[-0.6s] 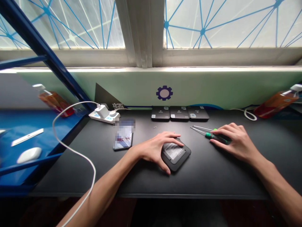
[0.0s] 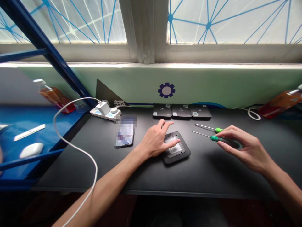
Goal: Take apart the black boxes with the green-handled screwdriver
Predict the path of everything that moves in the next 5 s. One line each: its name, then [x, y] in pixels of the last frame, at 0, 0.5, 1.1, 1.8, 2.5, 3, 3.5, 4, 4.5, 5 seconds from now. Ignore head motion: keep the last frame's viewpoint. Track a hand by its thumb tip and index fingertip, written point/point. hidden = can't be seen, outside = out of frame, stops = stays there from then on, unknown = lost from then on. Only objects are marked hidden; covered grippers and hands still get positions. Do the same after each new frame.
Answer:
black box cover with label and metal plate: [175, 148] [176, 148] [176, 146] [175, 147] [175, 147] [175, 147] [176, 147] [177, 145] [177, 144] [177, 142]
teal and black screwdriver: [219, 139] [218, 146] [219, 146] [217, 153] [199, 145] [211, 151] [214, 164] [212, 161] stops
left hand: [180, 142]/[175, 126] [177, 172]/[184, 133] [181, 164]/[186, 136] [183, 165]/[188, 146] [186, 165]/[188, 147] [187, 163]/[187, 147] [186, 160]/[187, 144] [187, 157]/[187, 136] [187, 156]/[185, 138] [187, 154]/[183, 140]
right hand: [219, 144]/[217, 139] [217, 150]/[215, 146] [216, 149]/[216, 145] [214, 157]/[216, 155] [200, 150]/[200, 149] [207, 155]/[212, 155] [211, 165]/[212, 163] [209, 164]/[211, 161] [210, 163]/[210, 159] [209, 162]/[208, 158]

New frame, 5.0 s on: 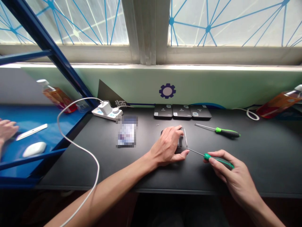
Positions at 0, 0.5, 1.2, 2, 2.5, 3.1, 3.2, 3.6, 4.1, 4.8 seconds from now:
black box cover with label and metal plate: [178, 141] [179, 145] [179, 145] [157, 123] [158, 120] [154, 119] [153, 119] [155, 118] [173, 129] [184, 154]
black box with green circuit board: hidden hidden hidden [172, 147] [172, 147] [172, 144] [174, 139] [181, 127] stops
teal and black screwdriver: [212, 158] [211, 159] [210, 161] [222, 144] [222, 139] stops
left hand: [187, 153]/[184, 138] [190, 156]/[186, 142] [189, 158]/[186, 143] [142, 110]/[161, 111] [152, 112]/[161, 110] [147, 113]/[150, 112] [146, 113]/[150, 113] [149, 113]/[150, 113] [170, 121]/[169, 120] [183, 160]/[195, 140]
right hand: [209, 160]/[208, 157] [206, 159]/[207, 160] [206, 161]/[208, 163] [224, 146]/[221, 140] [224, 141]/[221, 136] [179, 155]/[175, 152] [182, 150]/[178, 147] [187, 135]/[185, 132] [188, 133]/[186, 127] [192, 142]/[188, 141]

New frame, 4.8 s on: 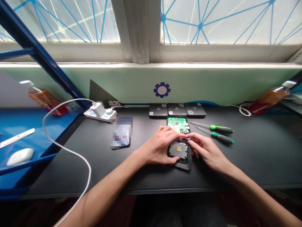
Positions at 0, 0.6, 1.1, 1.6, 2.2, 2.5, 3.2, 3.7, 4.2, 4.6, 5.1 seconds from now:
black box cover with label and metal plate: [180, 153] [177, 155] [176, 153] [174, 154] [176, 153] stops
lime green and black screwdriver: [216, 127] [216, 127] [215, 128] [216, 125] [219, 114] [204, 119] [195, 122] [192, 123] [191, 125] stops
left hand: [178, 159]/[189, 139] [175, 159]/[181, 145] [175, 158]/[178, 145] [173, 130]/[168, 134] [180, 151]/[180, 144] [180, 159]/[182, 150] [179, 158]/[181, 151] [179, 159]/[182, 146] [179, 160]/[179, 152] stops
right hand: [187, 140]/[183, 140] [218, 124]/[216, 124] [220, 131]/[220, 131] unknown

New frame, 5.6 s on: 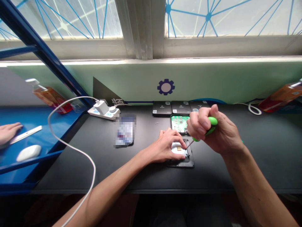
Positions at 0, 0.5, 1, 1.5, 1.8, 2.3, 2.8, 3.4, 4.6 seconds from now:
lime green and black screwdriver: [206, 128] [205, 125] [204, 123] [204, 124] [204, 123] [204, 123] [205, 124] [230, 119] [220, 114]
left hand: [186, 160]/[185, 152] [186, 160]/[185, 152] [187, 158]/[186, 151] [188, 151]/[188, 151] [188, 152]/[188, 151] [189, 152]/[187, 151] [190, 153]/[187, 151] [187, 145]/[184, 143] [154, 123]/[156, 124]
right hand: [216, 104]/[207, 131] [219, 103]/[204, 124] [227, 105]/[205, 121] [220, 111]/[203, 118] [220, 107]/[202, 120] [220, 110]/[203, 119] [221, 104]/[202, 128] [285, 94]/[232, 126] [236, 95]/[229, 106]

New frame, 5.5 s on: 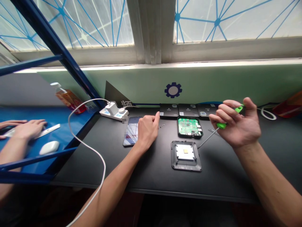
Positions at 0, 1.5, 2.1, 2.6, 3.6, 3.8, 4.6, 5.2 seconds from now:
lime green and black screwdriver: [230, 118] [195, 119] [188, 122] [188, 119] stops
left hand: [160, 114]/[158, 128] [181, 162]/[176, 145] [180, 162]/[176, 146] [183, 163]/[176, 147] [187, 162]/[179, 146] [186, 162]/[179, 147] [182, 157]/[180, 145] [182, 156]/[178, 143]
right hand: [247, 99]/[240, 109] [201, 103]/[196, 123] [189, 111]/[186, 126] [193, 104]/[186, 114] [193, 107]/[185, 115] [196, 105]/[187, 113] [193, 110]/[188, 112] [200, 99]/[185, 120]

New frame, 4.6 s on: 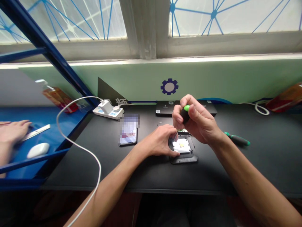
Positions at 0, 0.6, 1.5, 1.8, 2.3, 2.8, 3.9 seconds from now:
right hand: [189, 107]/[184, 108] [196, 95]/[182, 117] [196, 91]/[181, 112] [188, 98]/[180, 109] [189, 97]/[181, 108] [190, 97]/[181, 110] [190, 100]/[179, 106]

